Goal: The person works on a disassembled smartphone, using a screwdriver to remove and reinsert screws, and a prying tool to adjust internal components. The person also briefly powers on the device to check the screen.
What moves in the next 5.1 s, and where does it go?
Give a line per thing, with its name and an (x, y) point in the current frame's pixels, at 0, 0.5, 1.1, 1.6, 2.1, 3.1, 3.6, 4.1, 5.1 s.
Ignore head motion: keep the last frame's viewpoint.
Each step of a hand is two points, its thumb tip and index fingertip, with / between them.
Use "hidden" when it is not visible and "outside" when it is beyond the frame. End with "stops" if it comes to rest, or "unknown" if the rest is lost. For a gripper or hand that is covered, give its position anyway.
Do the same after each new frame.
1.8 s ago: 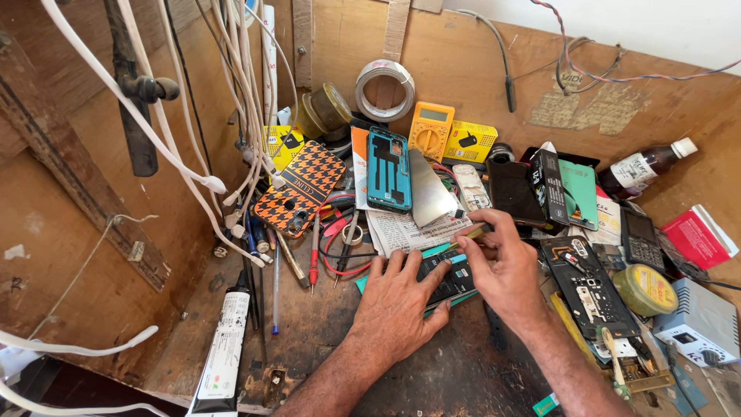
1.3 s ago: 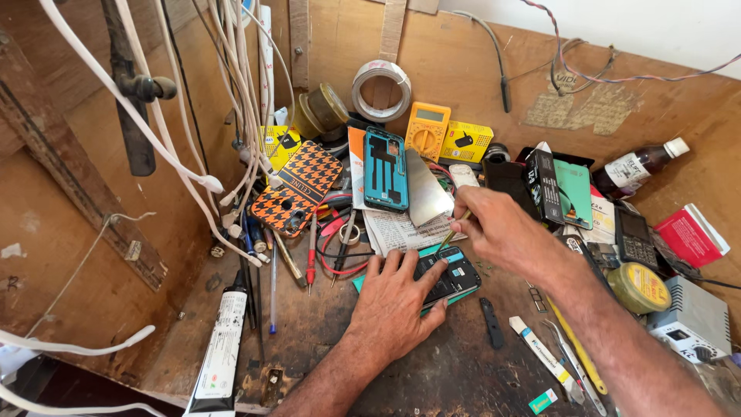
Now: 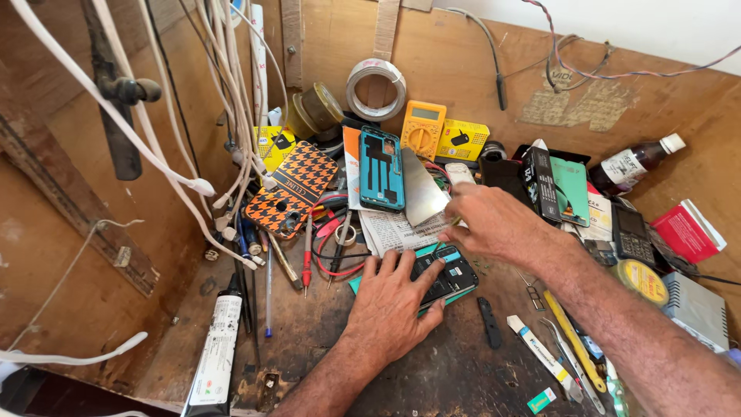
brass screwdriver with black cap: (448, 227) (451, 228) (448, 234) (455, 225) (460, 227) (541, 239) (517, 259) (511, 259) (480, 241)
left hand: (441, 305)/(436, 260) (442, 305)/(439, 260) (442, 305)/(439, 260) (443, 304)/(440, 259) (442, 307)/(440, 263) (456, 298)/(452, 252) stops
right hand: (445, 240)/(453, 223) (451, 240)/(454, 220) (442, 230)/(459, 225) (454, 240)/(454, 229) (456, 239)/(458, 230) (532, 222)/(540, 236) (497, 266)/(501, 259) (491, 262)/(500, 259) (463, 240)/(465, 238)

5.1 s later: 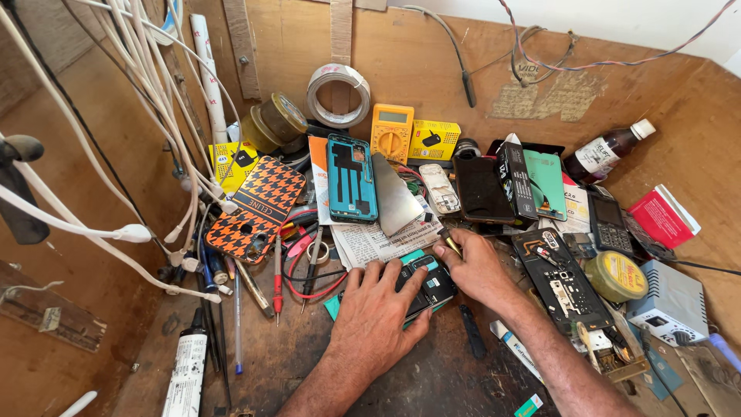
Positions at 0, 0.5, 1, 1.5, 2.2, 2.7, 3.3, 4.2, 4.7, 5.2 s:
brass screwdriver with black cap: (454, 246) (451, 246) (452, 246) (474, 244) (480, 243) (473, 236) (460, 239) stops
left hand: (427, 314)/(421, 266) (425, 315)/(419, 268) (426, 315)/(418, 267) (423, 321)/(404, 241) (424, 319)/(409, 240) (425, 316)/(403, 240) (424, 320)/(406, 243) stops
right hand: (436, 246)/(439, 243) (435, 251)/(436, 250) (436, 251)/(437, 249) (456, 245)/(458, 246) (462, 242)/(459, 245) (451, 235)/(447, 237) (440, 242)/(438, 242) (439, 247)/(439, 247) stops

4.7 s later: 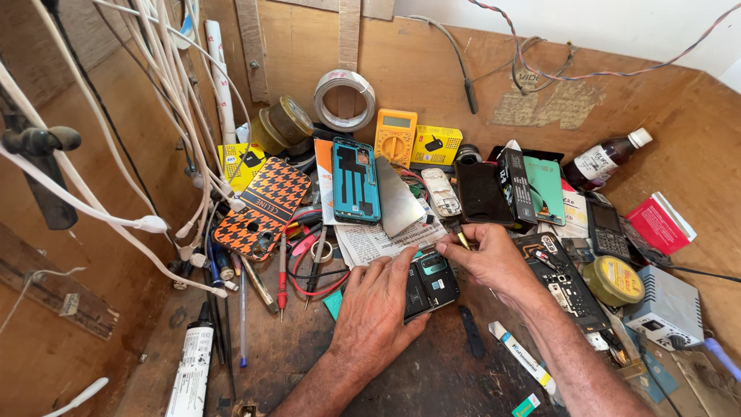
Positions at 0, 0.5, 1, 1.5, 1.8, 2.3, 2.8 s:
brass screwdriver with black cap: (464, 241) (464, 241) (477, 237) (474, 253) (471, 252) (455, 235) (437, 252)
opened black smartphone: (417, 287) (417, 288) (408, 288) (388, 286) (386, 307) (386, 298) (381, 298)
left hand: (423, 321)/(408, 247) (423, 322)/(407, 248) (416, 321)/(397, 243) (402, 317)/(368, 233) (397, 338)/(377, 254) (399, 332)/(372, 253) (395, 331)/(366, 254)
right hand: (439, 247)/(442, 250) (438, 247)/(442, 250) (456, 233)/(451, 239) (460, 259)/(456, 252) (458, 264)/(452, 254) (457, 242)/(454, 231) (437, 251)/(439, 231)

